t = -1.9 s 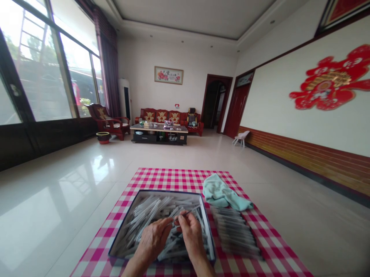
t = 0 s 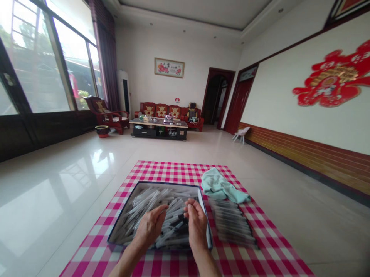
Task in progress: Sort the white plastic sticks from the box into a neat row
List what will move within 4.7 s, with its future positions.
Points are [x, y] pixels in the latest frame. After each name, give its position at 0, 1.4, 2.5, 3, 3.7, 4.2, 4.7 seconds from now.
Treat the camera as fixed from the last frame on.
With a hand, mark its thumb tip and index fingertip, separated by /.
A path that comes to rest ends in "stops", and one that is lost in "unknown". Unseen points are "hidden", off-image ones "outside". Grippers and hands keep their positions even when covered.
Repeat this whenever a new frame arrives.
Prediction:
translucent white plastic pen barrel: [165, 209] [156, 195] hidden hidden [158, 195] [162, 200] [163, 202]
left hand: [165, 211]/[169, 208] [155, 199]/[159, 196] [150, 194]/[151, 197] [151, 194]/[150, 200] [157, 199]/[161, 195] [159, 203]/[164, 204] [159, 204]/[163, 207]
right hand: [191, 204]/[189, 201] [170, 203]/[165, 204] [156, 217]/[156, 222] [155, 219]/[156, 219] [168, 196]/[166, 198] [166, 199]/[167, 198] [165, 202]/[164, 201]

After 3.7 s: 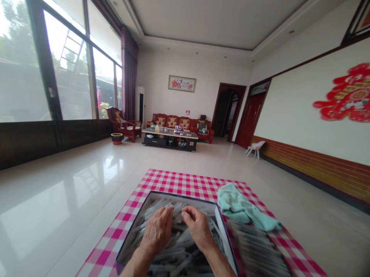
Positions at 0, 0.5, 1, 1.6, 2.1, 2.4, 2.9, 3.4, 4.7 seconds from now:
translucent white plastic pen barrel: [172, 209] [177, 216] [177, 218] [177, 218] [179, 219] [180, 221] [180, 220] [181, 220] hidden
left hand: [171, 213]/[175, 209] [173, 218]/[178, 221] [174, 220]/[178, 224] [174, 221]/[179, 224] [177, 223]/[179, 228] stops
right hand: [183, 211]/[181, 213] [182, 215]/[182, 214] [181, 218]/[179, 217] [181, 216]/[181, 222] [186, 211]/[184, 225] [184, 215]/[183, 226] [185, 215]/[183, 223] [185, 213]/[184, 225] [182, 214]/[181, 229]

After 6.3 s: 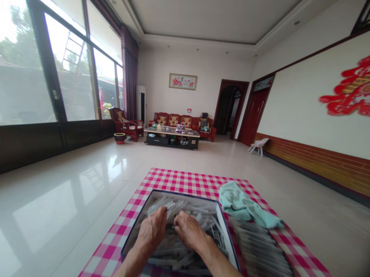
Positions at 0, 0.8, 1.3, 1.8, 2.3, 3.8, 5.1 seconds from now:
translucent white plastic pen barrel: [168, 213] [177, 218] [178, 219] [178, 221] [178, 221] [257, 234] hidden
right hand: [179, 226]/[175, 225] [185, 218]/[180, 215] [183, 217]/[181, 212] [181, 216]/[181, 216] [182, 216]/[182, 215] [259, 234]/[254, 234] [194, 236]/[187, 239]

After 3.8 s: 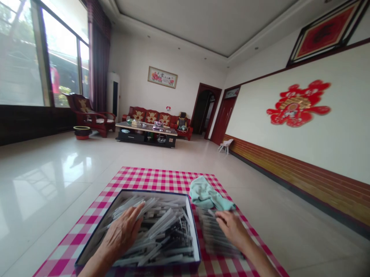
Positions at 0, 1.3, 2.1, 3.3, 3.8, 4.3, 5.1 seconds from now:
translucent white plastic pen barrel: hidden [148, 233] [133, 235] [138, 215] [147, 215] [152, 215] [153, 214]
thin pen refill: hidden hidden hidden [179, 214] [174, 202] [169, 209] [157, 213]
left hand: [140, 219]/[144, 204] [138, 216]/[142, 212] [140, 209]/[139, 224] [143, 215]/[138, 225] [147, 215]/[150, 215] [149, 217]/[155, 214] [151, 220]/[157, 212]
right hand: [217, 217]/[214, 218] [163, 230]/[156, 234] [131, 244]/[122, 250] [182, 214]/[182, 215] [188, 191]/[184, 194] [185, 197]/[181, 200] [160, 210]/[157, 215]

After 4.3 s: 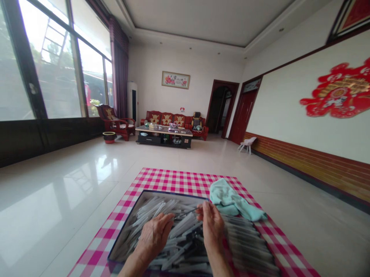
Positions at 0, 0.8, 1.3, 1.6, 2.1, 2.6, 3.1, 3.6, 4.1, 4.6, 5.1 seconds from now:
translucent white plastic pen barrel: [172, 219] [174, 217] [163, 207] [164, 207] [163, 208] [164, 207] [169, 222] [177, 222] [178, 224] [177, 228] [177, 228]
thin pen refill: [190, 213] [177, 217] hidden hidden hidden hidden hidden hidden hidden hidden hidden
left hand: [170, 221]/[175, 218] [171, 223]/[177, 215] [161, 213]/[164, 203] [161, 213]/[165, 204] [161, 214]/[165, 205] [162, 215]/[165, 206] [166, 224]/[173, 218] [174, 227]/[179, 226] [175, 230]/[181, 230] [176, 230]/[180, 234] [176, 231]/[177, 241]
right hand: [206, 202]/[201, 204] [180, 214]/[178, 219] [180, 224]/[173, 222] [175, 230]/[168, 230] [183, 229]/[179, 232] [180, 234]/[177, 236] [179, 230]/[176, 231] [183, 219]/[182, 216] [184, 223]/[182, 220] [181, 227]/[179, 224] [182, 222]/[179, 233]

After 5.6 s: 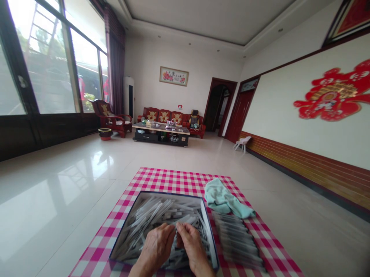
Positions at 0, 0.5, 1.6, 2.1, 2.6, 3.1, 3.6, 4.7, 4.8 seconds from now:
left hand: [172, 229]/[173, 239] [173, 229]/[173, 238] [173, 231]/[173, 239] [173, 231]/[173, 239] [172, 231]/[174, 239] [172, 231]/[173, 239] [172, 232]/[173, 240] [169, 228]/[174, 225] [168, 228]/[174, 226]
right hand: [178, 222]/[177, 234] [178, 223]/[176, 231] [178, 224]/[177, 231] [178, 225]/[176, 230] [179, 223]/[177, 229] [179, 223]/[177, 231] [178, 223]/[177, 234] [185, 224]/[187, 213] [181, 229]/[178, 217]

